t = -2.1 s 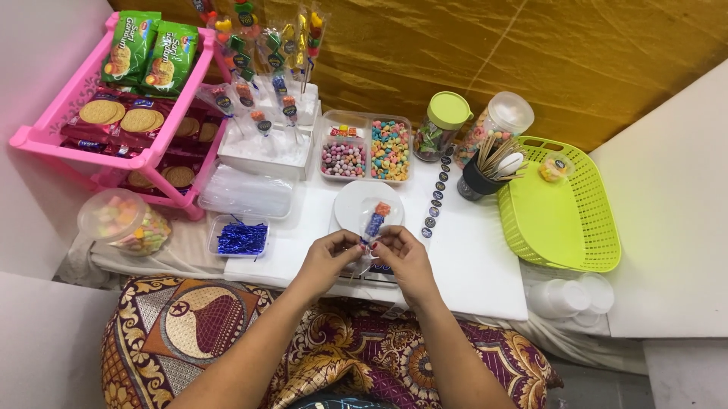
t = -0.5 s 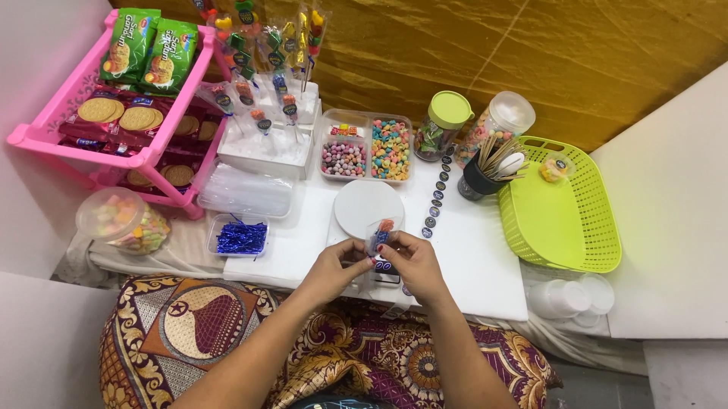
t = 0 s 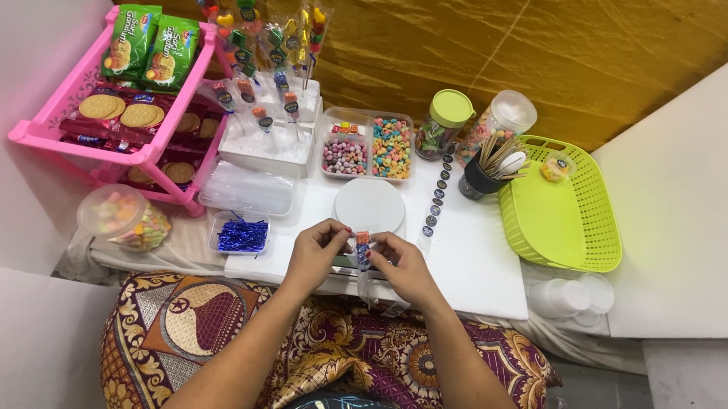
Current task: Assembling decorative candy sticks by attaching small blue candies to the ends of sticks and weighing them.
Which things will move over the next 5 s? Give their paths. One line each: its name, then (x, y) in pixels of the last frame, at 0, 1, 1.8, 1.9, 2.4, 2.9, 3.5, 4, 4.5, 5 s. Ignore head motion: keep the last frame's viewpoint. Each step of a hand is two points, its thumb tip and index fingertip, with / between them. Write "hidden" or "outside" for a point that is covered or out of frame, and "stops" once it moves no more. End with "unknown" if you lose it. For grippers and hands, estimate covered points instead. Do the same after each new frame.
wrapped blue and orange candy stick: (363, 253) (365, 257) (370, 224) (370, 223) (371, 217) stops
round black sticker: hidden hidden (414, 274) (414, 274) (414, 274) (414, 274) (416, 270) (417, 241) (413, 248) (394, 233)
left hand: (348, 232)/(352, 238) (360, 246)/(358, 242) (366, 210)/(360, 198) (366, 211)/(358, 191) (405, 291)/(411, 270) (407, 295)/(411, 263) (406, 297)/(412, 263) (421, 292)/(413, 276) (407, 250)/(405, 251) (390, 234)/(390, 234)
right hand: (369, 255)/(366, 245) (364, 250)/(363, 241) (446, 239)/(441, 231) (443, 238)/(440, 231) (424, 262)/(420, 259) (426, 270)/(421, 268) (422, 269)/(422, 269) (423, 245)/(424, 243) (413, 251)/(416, 248) (398, 236)/(399, 234)

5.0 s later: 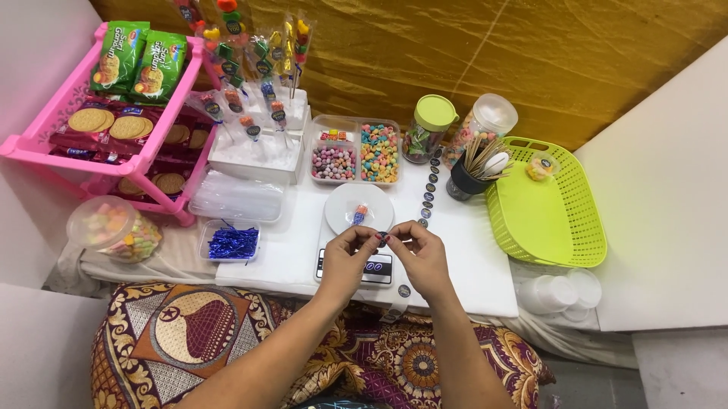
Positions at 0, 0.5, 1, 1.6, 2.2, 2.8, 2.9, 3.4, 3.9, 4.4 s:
wrapped blue and orange candy stick: (358, 217) (358, 217) (358, 217) (358, 217) (361, 226) (383, 234) (383, 235) (382, 238) (381, 238) (376, 243)
left hand: (379, 237)/(379, 237) (365, 234)/(379, 234) (375, 244)/(374, 228) (368, 239)/(364, 219) (358, 240)/(349, 229) (385, 253)/(382, 232) (387, 249)/(383, 234) (372, 237)/(381, 237) (378, 249)/(380, 236) (375, 238)/(374, 238)
right hand: (386, 239)/(387, 237) (388, 238)/(389, 239) (383, 240)/(384, 242) (381, 239)/(380, 236) (394, 233)/(392, 229) (394, 232)/(393, 227) (394, 232)/(393, 228) (390, 234)/(389, 231) (385, 235)/(405, 208) (381, 237)/(379, 228)

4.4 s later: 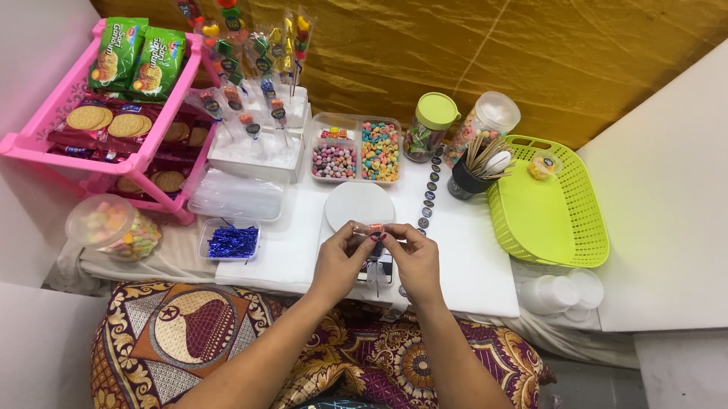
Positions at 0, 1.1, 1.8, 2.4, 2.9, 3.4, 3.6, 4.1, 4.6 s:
wrapped blue and orange candy stick: (375, 243) (374, 247) (377, 247) (357, 218) (349, 212) (347, 208) (300, 186) (210, 124) (213, 116)
round black sticker: (377, 237) (375, 240) (377, 241) (355, 211) (347, 204) (344, 199) (296, 178) (209, 123) (213, 114)
left hand: (374, 238)/(374, 237) (370, 238)/(376, 242) (367, 239)/(372, 237) (370, 246)/(365, 238) (362, 239)/(358, 235) (360, 239)/(357, 228) (317, 216)/(317, 201) (222, 142)/(218, 135) (224, 136)/(218, 127)
right hand: (380, 237)/(379, 228) (378, 237)/(379, 227) (380, 237)/(381, 229) (391, 229)/(386, 223) (366, 248)/(367, 246) (367, 251)/(367, 242) (370, 247)/(367, 235) (362, 247)/(358, 239) (366, 241)/(361, 236)

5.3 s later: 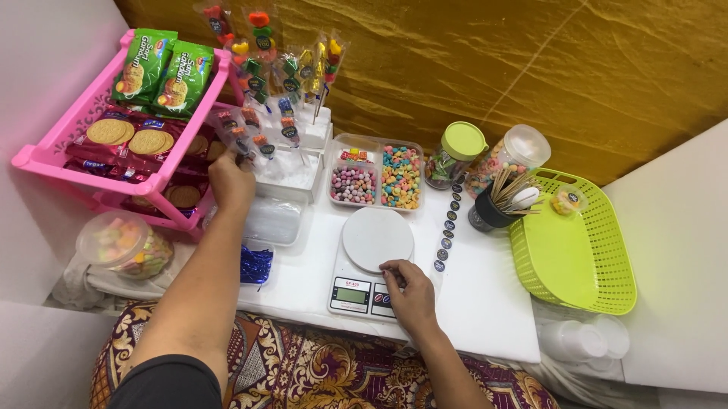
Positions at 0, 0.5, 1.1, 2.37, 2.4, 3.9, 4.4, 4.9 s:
wooden skewer: hidden hidden hidden (523, 209) (524, 209) (400, 238) stops
left hand: (247, 164)/(245, 151) (253, 165)/(247, 150) (247, 205)/(248, 207) (348, 275)/(347, 243) (348, 274)/(347, 243) (340, 163)/(347, 150) (346, 151)/(344, 151) (362, 178)/(366, 176)
right hand: (387, 275)/(381, 270) (388, 275)/(380, 270) (388, 277)/(381, 271) (533, 214)/(538, 208) (533, 212)/(535, 206) (405, 264)/(397, 261) stops

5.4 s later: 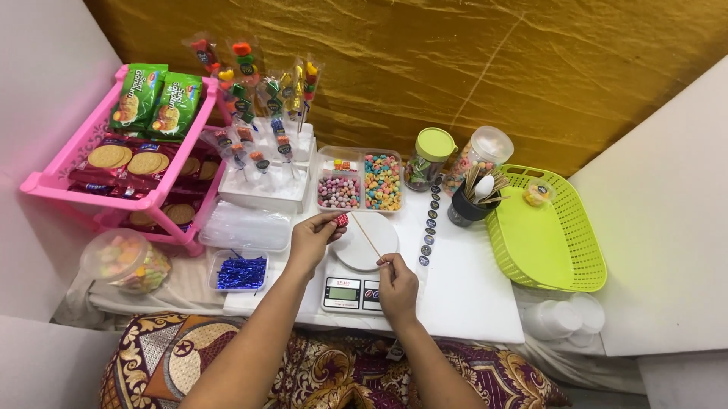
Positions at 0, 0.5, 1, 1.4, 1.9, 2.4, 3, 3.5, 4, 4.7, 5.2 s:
wooden skewer: (369, 240) (369, 244) (358, 248) (357, 250) (358, 251) (357, 252) (359, 254) (359, 250) (363, 250) (374, 270) (379, 281)
red candy: (341, 220) (342, 238) (330, 228) (333, 229) (332, 228) (335, 231) (343, 236) (352, 242) (358, 243) (367, 252) (374, 261)
left hand: (333, 224)/(341, 215) (339, 236)/(338, 232) (324, 229)/(321, 230) (329, 231)/(325, 233) (328, 229)/(324, 232) (332, 231)/(328, 234) (338, 237)/(334, 237) (349, 244)/(345, 243) (349, 242)/(344, 238) (364, 254)/(358, 236) (373, 263)/(364, 239)
right hand: (385, 265)/(377, 266) (386, 266)/(378, 269) (380, 275)/(368, 269) (381, 273)/(365, 263) (382, 272)/(368, 263) (380, 274)/(367, 263) (377, 274)/(366, 262) (377, 272)/(367, 258) (380, 267)/(369, 255) (381, 261)/(373, 244) (388, 257)/(384, 254)

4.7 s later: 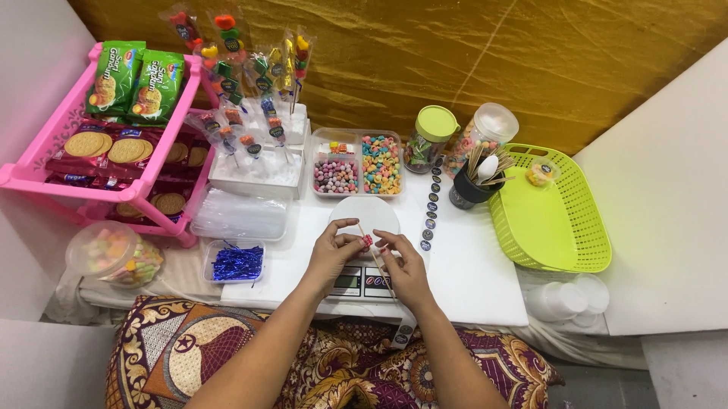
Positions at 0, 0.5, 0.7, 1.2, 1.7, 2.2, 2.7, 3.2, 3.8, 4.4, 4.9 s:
wooden skewer: (375, 258) (380, 269) (370, 253) (363, 242) (359, 245) (365, 239) (370, 235) (363, 239) (356, 237) stops
red candy: (367, 240) (375, 249) (363, 237) (353, 228) (351, 233) (357, 230) (362, 227) (354, 229) (334, 217) (341, 222) (329, 182)
left hand: (365, 242)/(358, 223) (374, 251)/(364, 225) (362, 242)/(351, 218) (351, 232)/(336, 213) (352, 235)/(337, 217) (355, 233)/(345, 214) (340, 231)/(342, 227) (352, 233)/(348, 217) (333, 222)/(330, 209) (340, 227)/(340, 217) (328, 188)/(328, 178)
right hand: (383, 249)/(374, 231) (389, 244)/(385, 241) (408, 234)/(406, 235) (409, 241)/(403, 227) (371, 260)/(361, 250) (379, 255)/(369, 247) (385, 252)/(374, 245) (377, 254)/(367, 247) stops

